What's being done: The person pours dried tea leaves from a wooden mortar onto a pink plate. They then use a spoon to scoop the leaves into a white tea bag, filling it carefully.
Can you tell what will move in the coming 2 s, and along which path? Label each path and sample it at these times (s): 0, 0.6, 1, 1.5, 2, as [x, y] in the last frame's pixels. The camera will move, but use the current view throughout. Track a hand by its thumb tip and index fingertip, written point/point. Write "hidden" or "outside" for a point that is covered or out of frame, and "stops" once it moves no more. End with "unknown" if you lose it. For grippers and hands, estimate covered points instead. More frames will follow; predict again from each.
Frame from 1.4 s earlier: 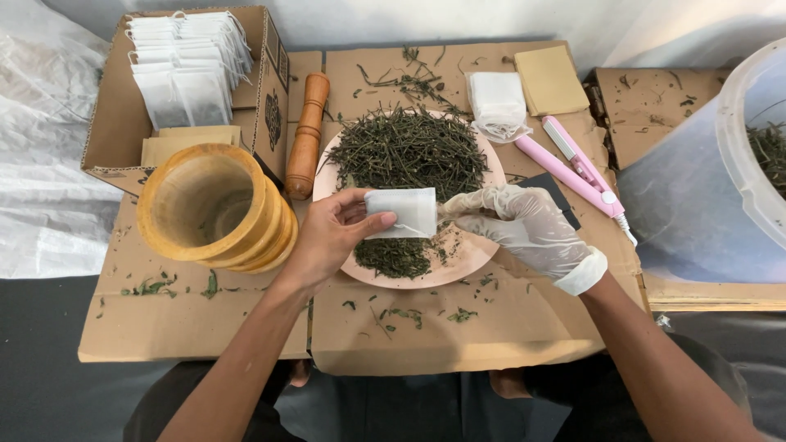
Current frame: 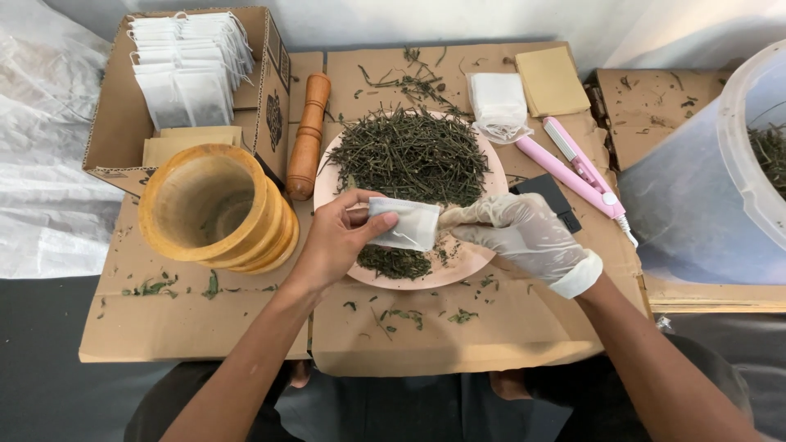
small spoon: [446, 222] [444, 236] [439, 232] stops
left hand: [395, 218]/[392, 201] [388, 229]/[383, 211] [391, 229]/[385, 208] [391, 228]/[383, 204] [385, 226]/[376, 199]
right hand: [446, 238]/[444, 216] [452, 248]/[445, 229] [445, 247]/[437, 231] [445, 244]/[438, 226] [456, 237]/[448, 219]

